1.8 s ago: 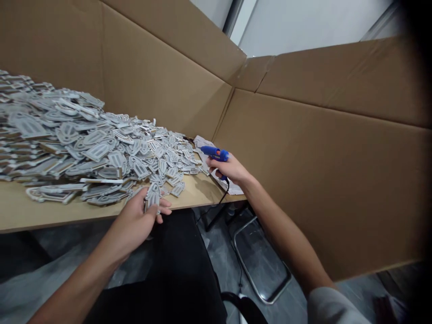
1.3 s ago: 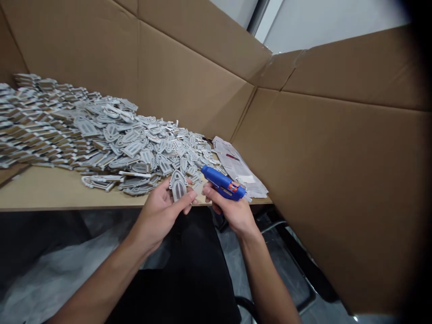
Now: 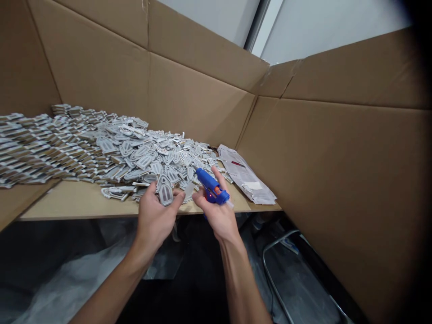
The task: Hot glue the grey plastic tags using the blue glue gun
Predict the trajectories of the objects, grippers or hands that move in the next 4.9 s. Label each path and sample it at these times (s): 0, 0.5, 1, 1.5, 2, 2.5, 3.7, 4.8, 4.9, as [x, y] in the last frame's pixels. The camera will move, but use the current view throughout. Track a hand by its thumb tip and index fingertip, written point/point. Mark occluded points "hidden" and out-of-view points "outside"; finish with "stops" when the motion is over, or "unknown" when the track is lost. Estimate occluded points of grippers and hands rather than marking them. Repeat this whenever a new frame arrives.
blue hot glue gun: [211, 186] [210, 190] [219, 192] [228, 191] [239, 182] [175, 192] [184, 198] stops
grey plastic tag: [165, 190] [167, 191] [174, 192] [182, 193] [178, 193] [128, 172] [138, 176] [141, 176] [142, 173]
left hand: [186, 191]/[174, 186] [189, 191]/[176, 187] [196, 196]/[184, 192] [195, 193]/[191, 192] [190, 191]/[187, 187] [137, 168]/[144, 173] [154, 182]/[154, 170] [153, 182]/[157, 163] [150, 179]/[156, 162]
right hand: [195, 195]/[213, 169] [197, 198]/[218, 169] [207, 187]/[209, 193] [212, 189]/[212, 189] [229, 176]/[230, 186] [158, 203]/[175, 207] [161, 206]/[177, 213] [168, 205]/[176, 216] [164, 206]/[177, 215]

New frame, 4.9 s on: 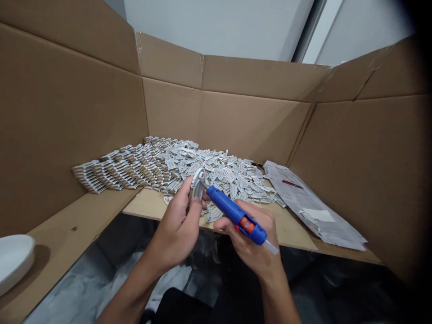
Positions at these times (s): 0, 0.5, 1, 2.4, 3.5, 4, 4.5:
blue hot glue gun: [235, 214] [221, 225] [252, 210] hidden [263, 202] [350, 210] [332, 206]
grey plastic tag: [197, 185] [195, 185] [201, 192] [179, 177] [222, 197] [202, 187] [198, 186]
left hand: [203, 192]/[207, 177] [200, 192]/[206, 187] [206, 194]/[194, 184] [183, 181]/[179, 180] [225, 203]/[218, 203] [208, 188]/[199, 194] [206, 186]/[199, 187]
right hand: [215, 218]/[225, 231] [214, 219]/[227, 233] [229, 206]/[244, 217] unknown

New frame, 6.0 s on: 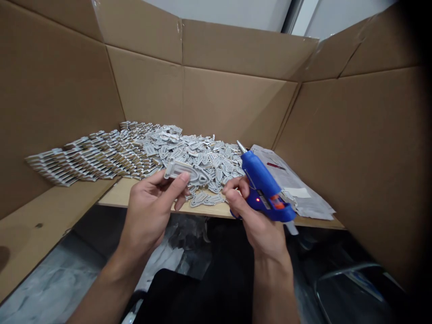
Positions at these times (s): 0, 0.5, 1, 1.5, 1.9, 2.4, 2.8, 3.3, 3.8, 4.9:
blue hot glue gun: [263, 185] [247, 185] [318, 195] [305, 196] [296, 197] [273, 200] [270, 204] [249, 216] [239, 211] [240, 208]
grey plastic tag: [186, 173] [192, 175] [187, 172] [182, 170] [185, 172] [191, 181] [194, 179] [183, 180] [186, 185] [187, 184]
left hand: [192, 176]/[186, 179] [198, 179]/[193, 182] [193, 177]/[186, 179] [188, 173]/[182, 177] [191, 176]/[185, 178] [194, 182]/[196, 186] [195, 181]/[194, 183] [187, 178]/[189, 178] [193, 183]/[188, 201] [194, 185]/[199, 193]
right hand: [226, 189]/[242, 199] [211, 188]/[229, 198] [257, 193]/[278, 205] unknown

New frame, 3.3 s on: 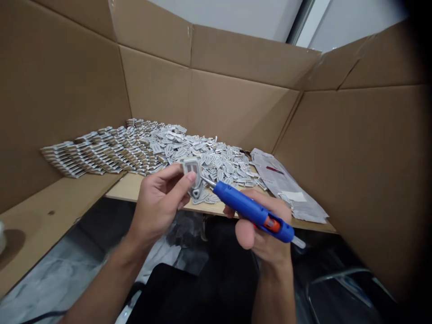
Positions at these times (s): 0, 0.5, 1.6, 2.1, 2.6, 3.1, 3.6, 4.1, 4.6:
blue hot glue gun: [251, 210] [242, 205] [243, 203] [242, 203] [238, 206] [223, 215] [255, 192] [267, 187] [291, 189]
grey plastic tag: [193, 177] [196, 182] [197, 181] [197, 182] [195, 182] [194, 187] [195, 195] [212, 213] [208, 208]
left hand: [197, 175]/[198, 176] [202, 180]/[197, 196] [203, 182]/[207, 189] [202, 182]/[194, 200] [201, 181]/[184, 205] [197, 180]/[186, 204] [202, 189]/[194, 205] [222, 205]/[209, 225] [221, 201]/[211, 218]
right hand: [244, 242]/[232, 213] [231, 227]/[225, 212] [230, 217]/[230, 217] [226, 217]/[231, 218] [213, 216]/[226, 216] [210, 212]/[225, 221] [230, 188]/[228, 192] [232, 185]/[226, 188] [248, 187]/[253, 198]

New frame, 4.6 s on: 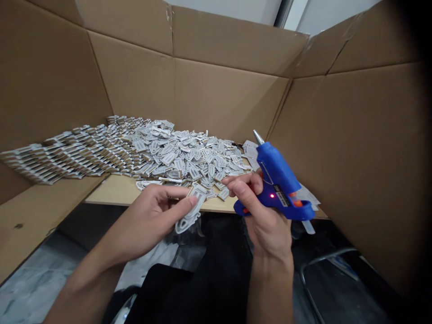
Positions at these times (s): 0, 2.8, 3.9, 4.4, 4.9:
blue hot glue gun: [279, 180] [279, 175] [301, 173] [325, 178] [288, 166]
grey plastic tag: [191, 208] hidden [141, 165] [133, 163] [168, 180]
right hand: [233, 182]/[239, 193] [265, 192]/[268, 175] [277, 176]/[282, 169] [310, 178]/[311, 185] [287, 170]/[288, 166]

